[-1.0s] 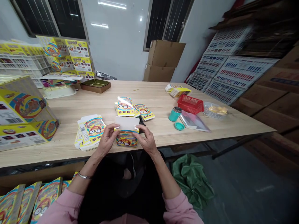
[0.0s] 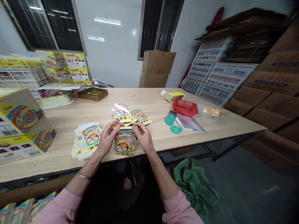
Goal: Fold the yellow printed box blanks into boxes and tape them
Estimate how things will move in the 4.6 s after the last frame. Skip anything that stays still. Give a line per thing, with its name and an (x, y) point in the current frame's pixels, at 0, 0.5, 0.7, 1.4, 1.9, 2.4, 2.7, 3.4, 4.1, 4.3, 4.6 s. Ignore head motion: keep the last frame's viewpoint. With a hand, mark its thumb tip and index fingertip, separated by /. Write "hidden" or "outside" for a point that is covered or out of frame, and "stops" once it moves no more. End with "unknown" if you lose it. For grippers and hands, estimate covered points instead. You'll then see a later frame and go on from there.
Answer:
yellow printed box blank: (125, 140) (126, 137) (126, 138) (125, 142) (125, 143) (125, 144) (125, 149) (120, 159) (128, 151) (130, 149) (131, 143)
left hand: (119, 128)/(120, 123) (121, 127)/(123, 123) (120, 129)/(124, 125) (119, 134)/(124, 129) (121, 138)/(125, 131) (123, 138)/(124, 134) (119, 140)/(119, 136) (115, 148)/(114, 144) (124, 144)/(126, 139) (128, 146)/(131, 139) (130, 147)/(133, 139)
right hand: (133, 127)/(132, 127) (134, 128)/(131, 126) (133, 129)/(130, 128) (133, 135)/(129, 131) (132, 135)/(130, 131) (131, 139)/(129, 132) (141, 130)/(142, 129) (142, 127)/(141, 128) (138, 140)/(137, 144) (133, 140)/(133, 147) (133, 140)/(135, 150)

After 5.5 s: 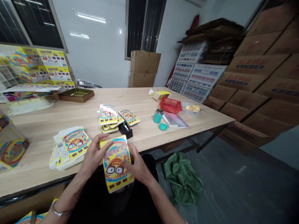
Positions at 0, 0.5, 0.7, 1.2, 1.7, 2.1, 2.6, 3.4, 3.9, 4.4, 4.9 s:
yellow printed box blank: (117, 164) (133, 115) (129, 115) stops
yellow printed box blank: (75, 142) (75, 142) (75, 142) (69, 146) (92, 154) (101, 162) (108, 154) (109, 155) (111, 141) (109, 146) (110, 162)
left hand: (112, 141)/(109, 136) (98, 148)/(96, 144) (83, 152)/(82, 149) (63, 161)/(61, 156) (93, 152)/(89, 145) (101, 153)/(95, 139) (107, 152)/(102, 139) (109, 147)/(108, 142) (106, 143)/(101, 135) (101, 142)/(101, 139) (104, 139)/(104, 138)
right hand: (122, 158)/(126, 141) (133, 111)/(135, 110) (130, 110)/(132, 111) (86, 147)/(94, 150) (103, 149)/(108, 142) (103, 146)/(109, 136) (112, 145)/(116, 140) (121, 143)/(128, 131) (119, 137)/(117, 132) (118, 136)/(117, 136) (120, 136)/(119, 136)

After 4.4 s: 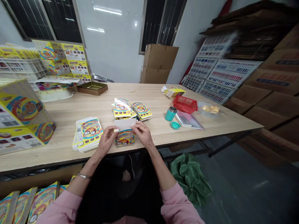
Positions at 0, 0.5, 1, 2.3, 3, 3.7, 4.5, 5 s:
yellow printed box blank: (125, 135) (126, 149) (125, 180) (125, 204) (121, 136) (120, 132) (129, 135) (134, 133)
left hand: (117, 131)/(117, 129) (120, 128)/(119, 127) (123, 148)/(122, 151) (120, 179)/(128, 170) (116, 130)/(116, 126) (112, 129)/(111, 125) (125, 133)/(125, 130) (127, 140)/(132, 136)
right hand: (132, 128)/(131, 127) (135, 128)/(134, 128) (132, 150)/(129, 151) (134, 181)/(129, 174) (131, 127)/(129, 122) (140, 121)/(140, 123) (133, 128)/(133, 134) (135, 130)/(133, 138)

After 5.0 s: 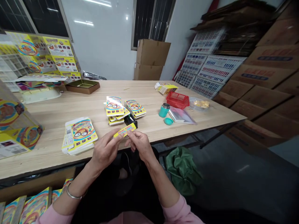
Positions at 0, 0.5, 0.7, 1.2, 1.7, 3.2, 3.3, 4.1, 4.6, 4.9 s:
yellow printed box blank: (125, 133) (120, 149) (119, 147) (138, 105) (135, 105) stops
yellow printed box blank: (81, 132) (81, 132) (81, 132) (81, 132) (77, 133) (109, 151) (111, 150) (121, 143) (117, 135) (117, 134)
left hand: (119, 139)/(124, 135) (119, 133)/(118, 130) (113, 128)/(111, 125) (112, 135)/(109, 129) (81, 144)/(81, 140) (112, 146)/(108, 139) (113, 145)/(111, 141) (116, 138)/(113, 127) (111, 130)/(110, 124) (108, 126)/(108, 126)
right hand: (127, 129)/(126, 137) (126, 132)/(125, 127) (126, 141)/(132, 126) (141, 100)/(141, 102) (99, 134)/(104, 134) (106, 140)/(105, 136) (107, 139)/(106, 136) (129, 131)/(130, 127) (125, 126)/(125, 125) (125, 126)/(125, 124)

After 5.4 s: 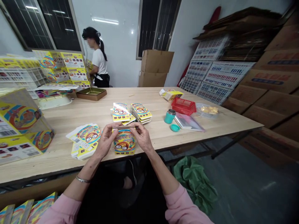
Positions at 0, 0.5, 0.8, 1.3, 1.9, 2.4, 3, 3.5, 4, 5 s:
yellow printed box blank: (124, 141) (124, 144) (122, 152) (121, 141) (121, 144) (122, 143) (122, 144) (118, 160) (117, 147) (120, 146)
left hand: (116, 131)/(117, 128) (120, 127)/(120, 124) (119, 131)/(120, 128) (115, 130)/(116, 128) (117, 136)/(119, 127) (118, 137)/(121, 128) (120, 135)/(122, 131) (115, 141)/(115, 139) (112, 145)/(111, 143) (117, 144)/(116, 145)
right hand: (131, 128)/(130, 127) (130, 127)/(129, 126) (131, 131)/(128, 130) (128, 129)/(125, 128) (127, 131)/(124, 129) (129, 129)/(127, 128) (131, 133)/(127, 132) (131, 139)/(130, 132) (136, 126)/(138, 129) (140, 137)/(139, 139)

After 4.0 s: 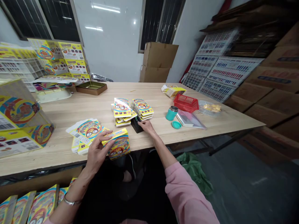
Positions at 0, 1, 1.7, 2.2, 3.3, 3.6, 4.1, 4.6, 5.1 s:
yellow printed box blank: (117, 144) (121, 142) (128, 142) (130, 143) (140, 109) (142, 104) stops
yellow printed box blank: (87, 130) (87, 130) (87, 130) (87, 130) (87, 130) (87, 130) (87, 133) (101, 141) (117, 142)
left hand: (113, 141)/(111, 139) (118, 141)/(117, 142) (124, 148)/(129, 146) (126, 151)/(131, 149) (114, 135)/(111, 128) (102, 141)/(100, 136) (87, 148)/(85, 143) (99, 138)/(94, 131) (115, 140)/(109, 128)
right hand: (137, 122)/(139, 125) (141, 133)/(140, 136) (131, 140)/(134, 149) (133, 143)/(130, 155) unknown

